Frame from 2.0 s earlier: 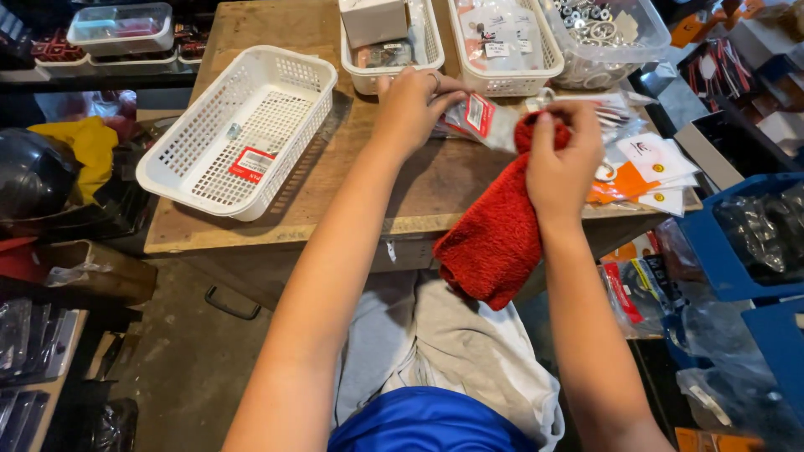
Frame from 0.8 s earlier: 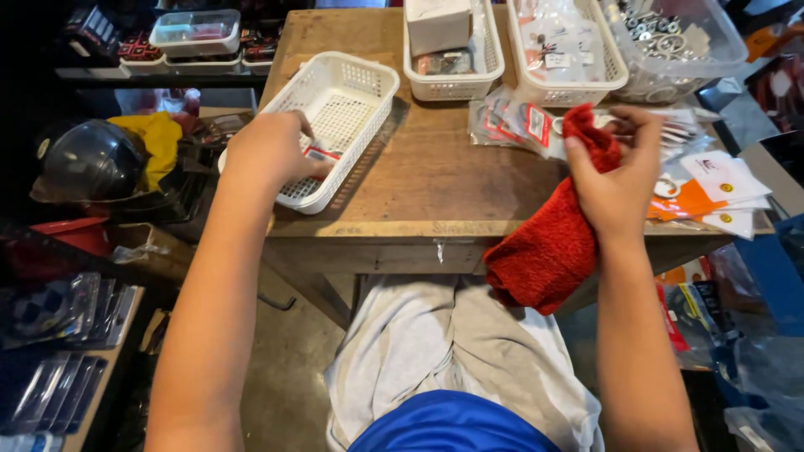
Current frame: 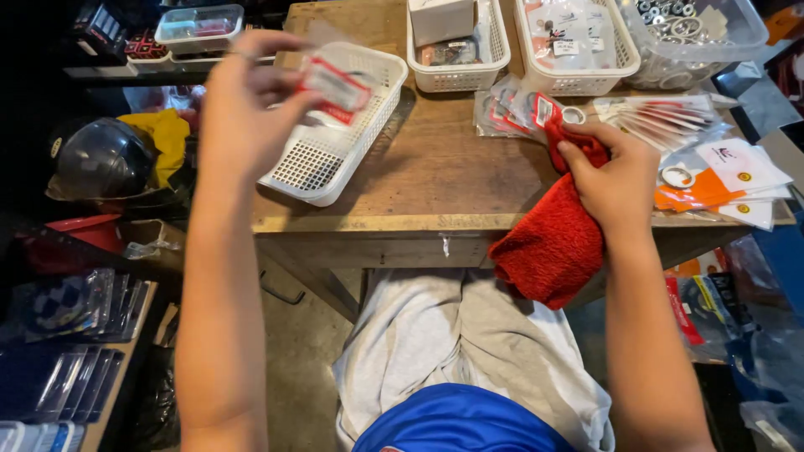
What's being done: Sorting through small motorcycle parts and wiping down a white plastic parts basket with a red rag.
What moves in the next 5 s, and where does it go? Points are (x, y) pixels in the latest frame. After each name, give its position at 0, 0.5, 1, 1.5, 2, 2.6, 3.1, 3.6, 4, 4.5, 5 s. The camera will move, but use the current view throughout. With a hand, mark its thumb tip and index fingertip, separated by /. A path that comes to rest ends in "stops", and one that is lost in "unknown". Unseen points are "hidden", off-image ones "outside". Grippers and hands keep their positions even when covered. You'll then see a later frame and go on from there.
red rag: (553, 239) (554, 242) (533, 258) (515, 265) (507, 271) (497, 283) (490, 289) (488, 281) (500, 269) (512, 262) (506, 263)
clear red-label packet with black O-ring: (333, 83) (484, 184) (470, 178) (469, 170) (472, 170) (469, 168) (470, 168) (467, 170) (470, 167) (470, 171) (469, 174)
left hand: (320, 98)/(302, 44) (468, 174)/(488, 138) (482, 199)/(458, 111) (479, 190)/(466, 124) (466, 187)/(462, 128) (468, 182)/(460, 129) (469, 186)/(459, 135) (469, 185)/(457, 137) (471, 182)/(459, 133) stops
right hand: (564, 151)/(567, 130) (565, 156)/(565, 137) (502, 179)/(502, 169) (502, 182)/(499, 174) (503, 185)/(500, 174) (491, 198)/(489, 190) (484, 216)/(478, 203) (484, 230)/(479, 208) (498, 197)/(495, 179) (504, 173)/(500, 155) (495, 169)/(471, 156)

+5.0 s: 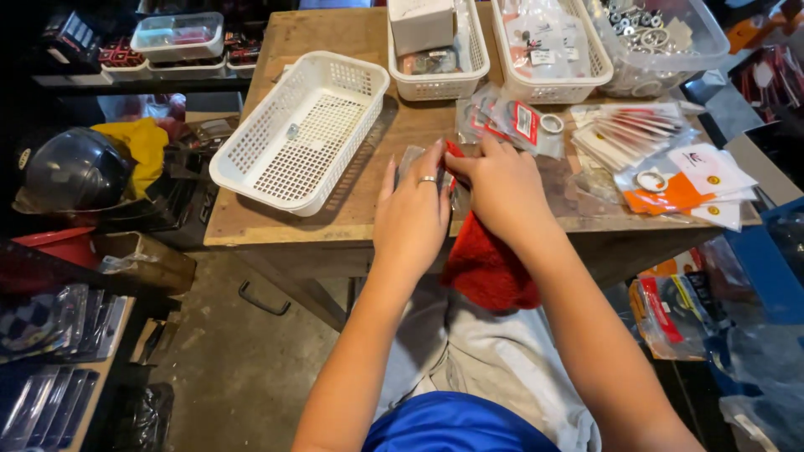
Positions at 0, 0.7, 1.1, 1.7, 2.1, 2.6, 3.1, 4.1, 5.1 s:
red rag: (485, 264) (494, 272) (495, 274) (484, 284) (472, 281) (485, 270) (489, 274) (491, 281) (488, 283)
clear red-label packet with black O-ring: (445, 180) (445, 175) (447, 200) stops
left hand: (446, 191)/(438, 142) (456, 188)/(429, 137) (447, 214)/(446, 128) (441, 205)/(428, 129) (442, 203)/(430, 134) (441, 203)/(433, 137) (441, 206)/(438, 144) (440, 205)/(437, 155) (440, 206)/(439, 158)
right hand: (470, 173)/(446, 162) (478, 193)/(466, 183) (473, 198)/(464, 186) (478, 208)/(468, 194) (481, 238)/(472, 216) (481, 202)/(470, 180) (482, 192)/(472, 186) (484, 211)/(466, 197) (486, 194)/(470, 188)

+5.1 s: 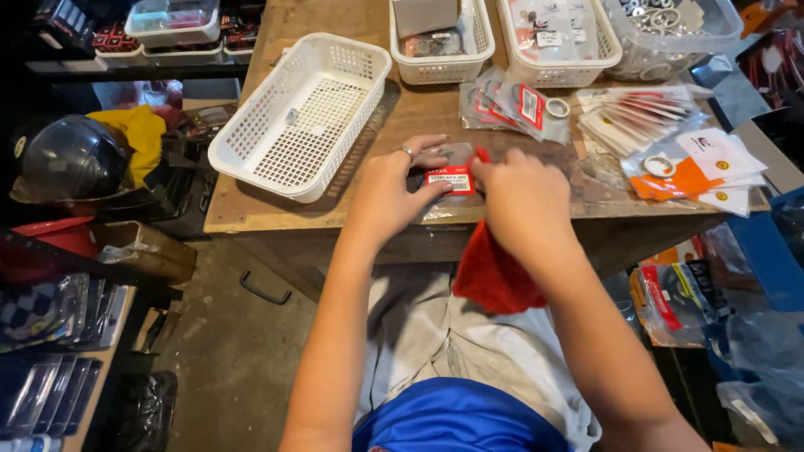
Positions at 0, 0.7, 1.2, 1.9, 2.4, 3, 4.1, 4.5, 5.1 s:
red rag: (491, 270) (490, 293) (503, 284) (516, 252) (540, 253) (512, 259) (482, 258) (494, 249) (525, 271)
clear red-label packet with black O-ring: (447, 181) (449, 180) (451, 175) (449, 183) (451, 198) (449, 177) (447, 175) (437, 181) (456, 175)
left hand: (443, 191)/(442, 142) (444, 189)/(446, 139) (458, 194)/(457, 146) (416, 149)/(428, 123) (424, 198)/(463, 182) (456, 189)/(464, 176) (456, 189)/(460, 164) (455, 189)/(459, 163) (468, 243)/(472, 174)
right hand: (491, 179)/(474, 173) (497, 217)/(484, 195) (506, 210)/(488, 192) (488, 171)/(479, 162) (539, 159)/(527, 142) (494, 176)/(489, 167) (492, 207)/(483, 192) (484, 159)/(475, 155) (517, 201)/(507, 188)

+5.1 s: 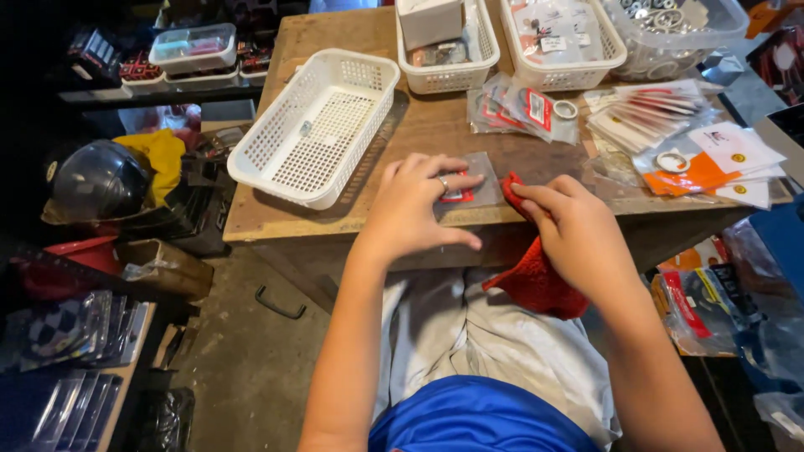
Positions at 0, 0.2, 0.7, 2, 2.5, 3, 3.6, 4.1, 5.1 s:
red rag: (538, 276) (547, 262) (539, 265) (520, 284) (517, 280) (506, 260) (526, 276) (528, 275) (518, 326)
clear red-label packet with black O-ring: (464, 183) (470, 189) (462, 202) (457, 204) (461, 202) (454, 206) (453, 202) (453, 196) (471, 117)
left hand: (479, 250)/(479, 182) (462, 200)/(462, 187) (458, 193)/(458, 157) (459, 189)/(454, 173) (454, 188)/(400, 100) (449, 191)/(420, 119) (433, 174)/(430, 131) (440, 181)/(430, 131) (446, 128)/(433, 77)
right hand: (526, 206)/(515, 194) (545, 196)/(530, 179) (523, 184)/(515, 170) (510, 221)/(504, 210) (508, 219)/(503, 207) (485, 179)/(482, 173) (513, 221)/(506, 212) (517, 219)/(507, 211) (564, 249)/(550, 216)

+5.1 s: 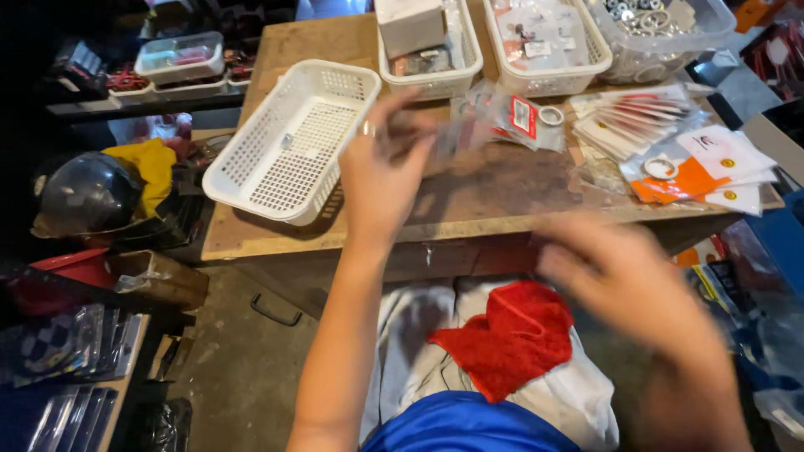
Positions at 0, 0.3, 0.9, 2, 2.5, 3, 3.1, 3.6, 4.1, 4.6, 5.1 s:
clear red-label packet with black O-ring: (452, 136) (550, 112) (532, 132) (529, 128) (520, 124) stops
small white ring: (550, 116) hidden hidden (543, 134) (534, 147) (544, 137) stops
left hand: (431, 144)/(416, 92) (549, 78)/(568, 60) (508, 129)/(515, 124) (518, 115)/(508, 117) (478, 105)/(490, 87) (272, 141)/(269, 140) (280, 146)/(276, 132) (285, 136)/(279, 133) (281, 141)/(297, 129) (300, 141)/(304, 137) (306, 143)/(306, 143)
right hand: (553, 266)/(539, 232) (558, 153)/(562, 137) (549, 144)/(552, 127) (544, 149)/(547, 140) (536, 162)/(535, 149) (548, 150)/(544, 132) (548, 151)/(542, 136) stops

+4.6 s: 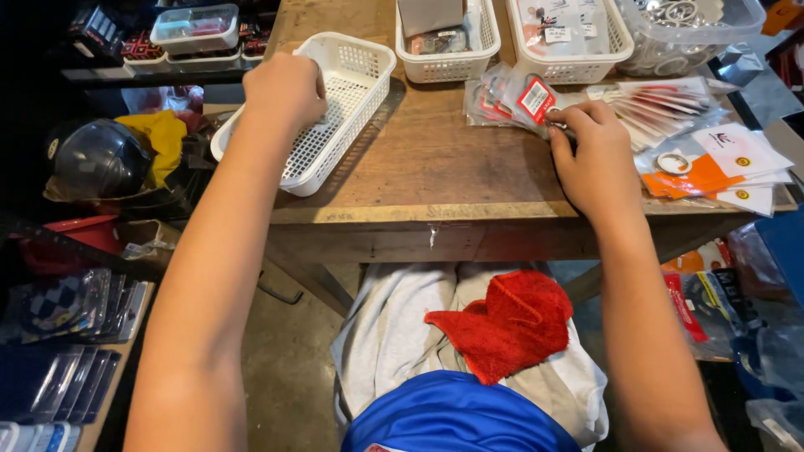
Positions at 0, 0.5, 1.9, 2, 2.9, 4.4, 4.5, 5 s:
red rag: (505, 325) (505, 325) (505, 325) (505, 325) hidden (572, 291) (579, 287) (598, 279)
white perforated plastic basket: (319, 116) (319, 116) (319, 116) (319, 116) (319, 116) (382, 113) (342, 123) (432, 199)
left hand: (309, 107)/(313, 104) (315, 110)/(315, 110) (461, 122)/(469, 89) (461, 122)/(469, 89) (323, 87)/(297, 7) (287, 172)/(299, 134) (254, 184)/(259, 144) (342, 172)/(362, 147)
right hand: (556, 133)/(554, 120) (556, 131)/(552, 117) (555, 129)/(553, 119) (554, 129)/(552, 118) (568, 140)/(569, 119) (601, 278)/(618, 238) (610, 280)/(626, 239) (636, 271)/(656, 231)

